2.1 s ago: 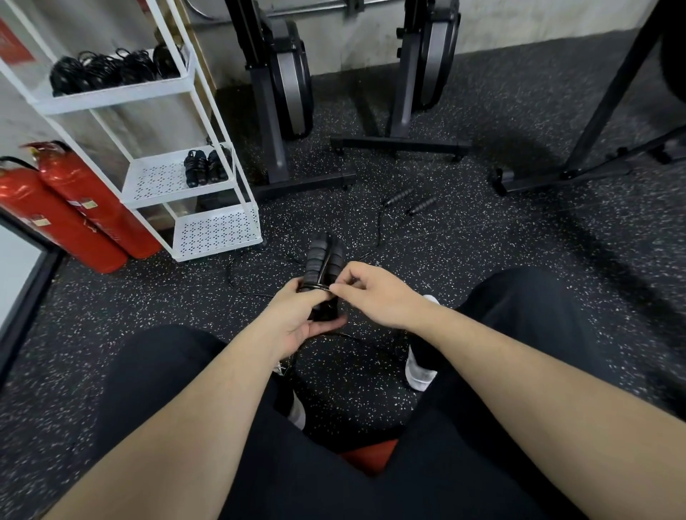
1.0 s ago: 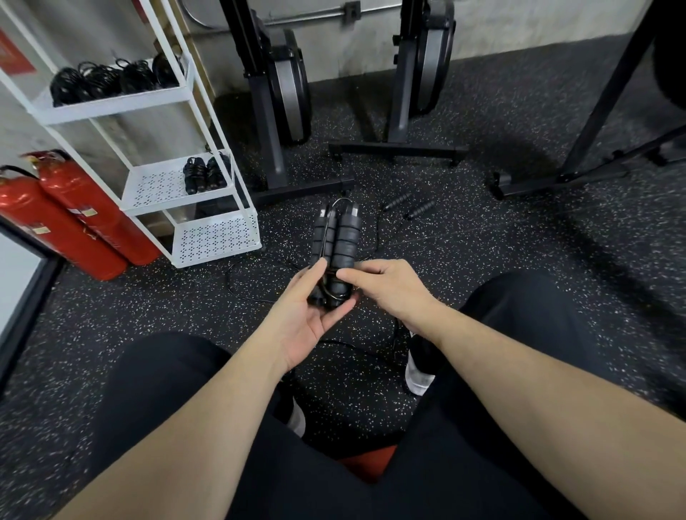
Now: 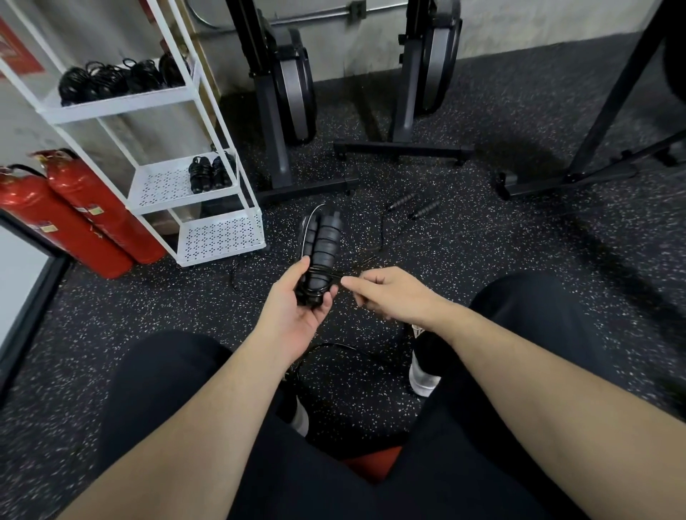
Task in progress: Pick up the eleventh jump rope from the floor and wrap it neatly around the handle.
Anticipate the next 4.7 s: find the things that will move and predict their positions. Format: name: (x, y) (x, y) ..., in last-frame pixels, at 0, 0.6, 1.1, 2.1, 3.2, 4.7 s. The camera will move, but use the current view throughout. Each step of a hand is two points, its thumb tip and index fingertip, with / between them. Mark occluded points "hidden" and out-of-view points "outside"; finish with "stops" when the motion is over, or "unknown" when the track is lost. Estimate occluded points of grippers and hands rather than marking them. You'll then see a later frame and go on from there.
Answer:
black jump rope with foam handles: (319, 259) (306, 250) (324, 250) (363, 307) (336, 313) (315, 256)
left hand: (314, 261)/(328, 269) (298, 254)/(314, 262) (311, 254)/(332, 263) (346, 304)/(347, 306) (349, 301)/(329, 299) (309, 250)/(324, 257)
right hand: (340, 277)/(358, 303) (349, 276)/(366, 299) (359, 269)/(368, 290) (397, 287)/(391, 296) (346, 279)/(337, 284) (349, 280)/(379, 300)

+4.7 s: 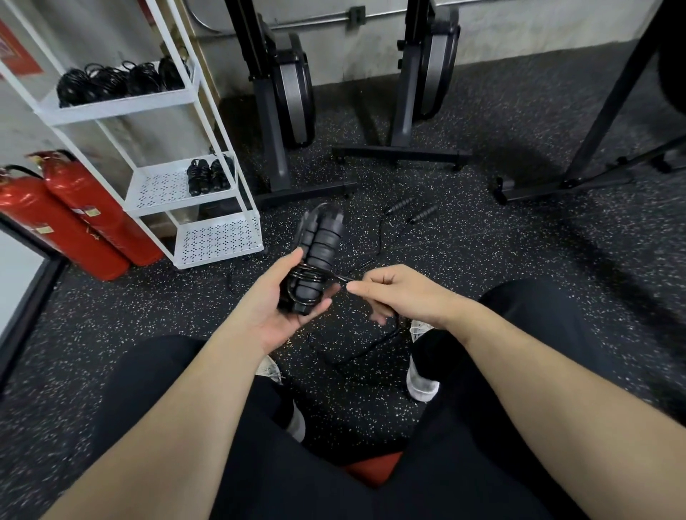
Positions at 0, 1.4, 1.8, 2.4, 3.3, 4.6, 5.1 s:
black jump rope with foam handles: (313, 261) (360, 346) (353, 340) (336, 300) (324, 283) (336, 299) (354, 351)
left hand: (307, 254)/(323, 261) (361, 335)/(350, 327) (360, 323)/(361, 319) (339, 284)/(336, 282) (323, 265)/(336, 274) (333, 288)/(348, 305) (360, 341)/(350, 298)
right hand: (347, 285)/(377, 305) (353, 297)/(365, 298) (351, 297)/(367, 298) (352, 274)/(364, 301) (342, 281)/(370, 299) (371, 282)/(375, 293) (355, 281)/(361, 295)

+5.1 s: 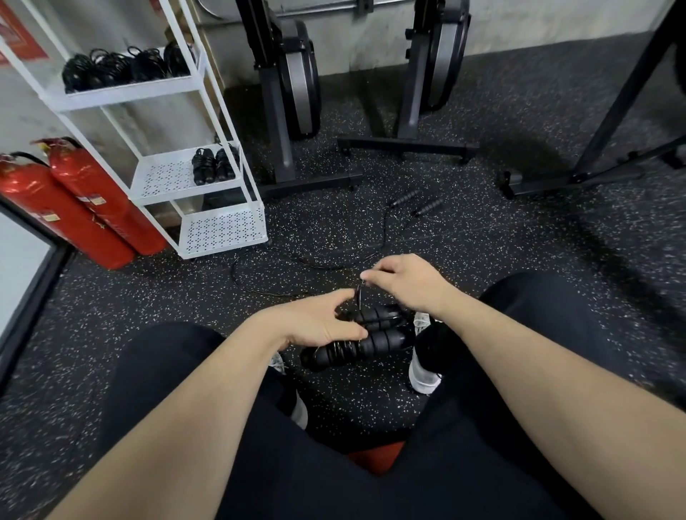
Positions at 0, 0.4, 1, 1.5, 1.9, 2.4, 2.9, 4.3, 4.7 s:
black jump rope with foam handles: (359, 341) (343, 322) (340, 304) (335, 299) (322, 282) (302, 271) (322, 283) (341, 332) (343, 323)
left hand: (365, 332)/(355, 288) (351, 305)/(349, 296) (339, 280)/(334, 278) (341, 260)/(349, 285) (323, 251)/(337, 278) (297, 241)/(334, 265) (321, 253)/(355, 278) (366, 318)/(355, 286) (361, 302)/(351, 284)
right hand: (361, 271)/(366, 286) (352, 274)/(356, 286) (354, 268)/(365, 292) (355, 271)/(363, 290) (358, 259)/(369, 288) (365, 265)/(376, 289) (363, 268)/(373, 288) (362, 286)/(360, 289) (362, 269)/(365, 280)

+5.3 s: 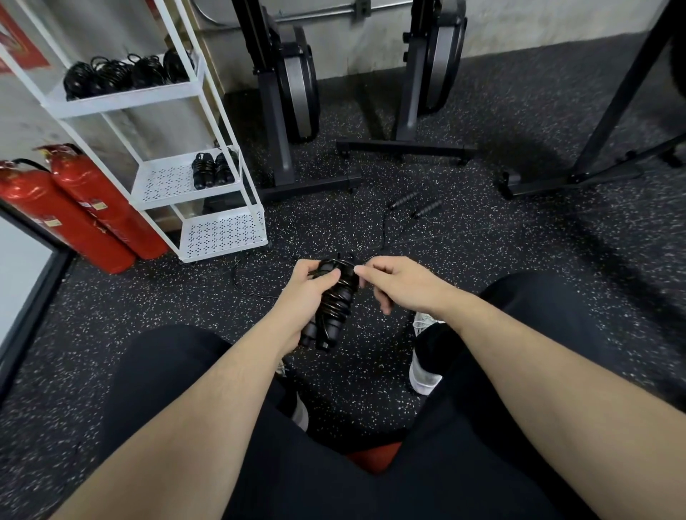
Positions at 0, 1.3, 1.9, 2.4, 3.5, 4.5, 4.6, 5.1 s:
black jump rope with foam handles: (333, 300) (293, 271) (344, 324) (347, 344) (338, 306) (335, 264) (341, 267) (341, 290)
left hand: (339, 272)/(333, 267) (285, 231)/(332, 253) (371, 284)/(373, 306) (388, 331)/(371, 303) (339, 247)/(362, 302) (345, 259)/(322, 255) (353, 265)/(331, 257) (328, 256)/(326, 255)
right hand: (356, 266)/(362, 289) (364, 266)/(356, 278) (380, 289)/(383, 290) (353, 290)/(371, 282) (352, 266)/(360, 274) (360, 243)/(369, 260) (363, 248)/(370, 260) (349, 263)/(351, 250)

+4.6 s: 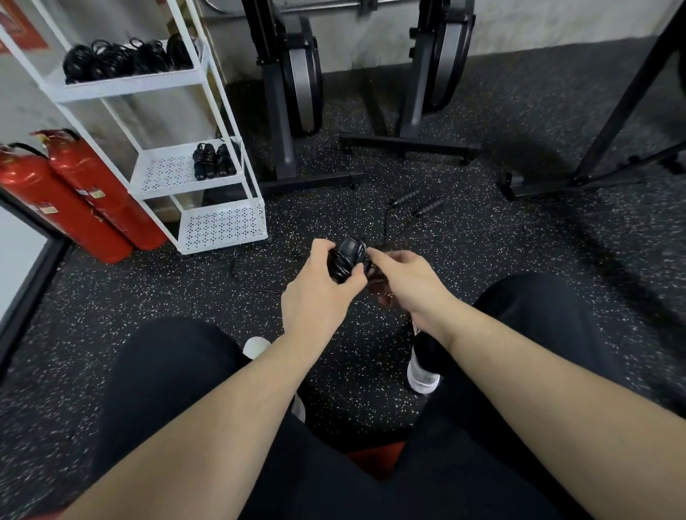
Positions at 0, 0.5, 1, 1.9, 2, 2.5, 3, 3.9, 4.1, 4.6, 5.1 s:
black jump rope with foam handles: (346, 264) (345, 286) (348, 297) (351, 306) (351, 305) (349, 309) (353, 299) (345, 283) (338, 274) (316, 246) (275, 213)
left hand: (359, 261)/(337, 253) (333, 252)/(332, 251) (345, 264)/(354, 261) (349, 270)/(360, 266) (349, 268)/(358, 266) (350, 265)/(359, 261) (361, 269)/(358, 253) (360, 258)/(346, 237) (363, 251)/(337, 227) (321, 227)/(321, 209) (274, 193)/(275, 182)
right hand: (369, 245)/(375, 258) (354, 260)/(357, 246) (355, 266)/(356, 257) (360, 271)/(357, 260) (361, 271)/(359, 261) (359, 271)/(356, 261) (351, 256)/(347, 247) (344, 241)/(345, 233) (340, 227)/(338, 225) (314, 207)/(309, 209) (264, 178)/(266, 183)

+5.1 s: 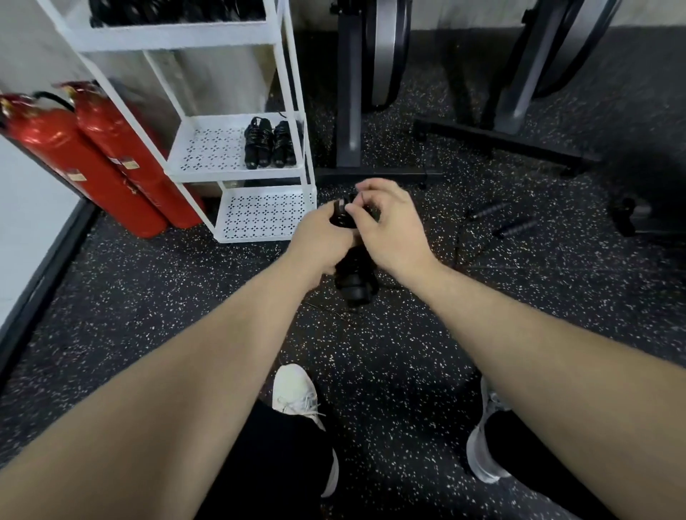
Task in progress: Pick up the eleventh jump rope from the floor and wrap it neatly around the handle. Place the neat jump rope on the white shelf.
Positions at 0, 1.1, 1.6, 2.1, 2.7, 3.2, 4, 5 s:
black jump rope with foam handles: (354, 257) (251, 151) (227, 136) (227, 147) stops
black jump rope with foam handles: (489, 225) (489, 225) (489, 225) (489, 225) (489, 225) (449, 272) (452, 259) (418, 361)
left hand: (359, 231)/(363, 215) (252, 146)/(249, 153) (229, 152)/(224, 148) (215, 152)/(222, 152) (337, 233)/(339, 226) (371, 284)/(373, 283) (400, 304)/(395, 296) (461, 368)/(456, 406)
right hand: (349, 207)/(350, 216) (251, 150)/(269, 147) (242, 133)/(250, 135) (269, 164)/(266, 166) (362, 230)/(371, 237) (413, 293)/(411, 278) (408, 251)/(403, 233) (479, 224)/(497, 213)

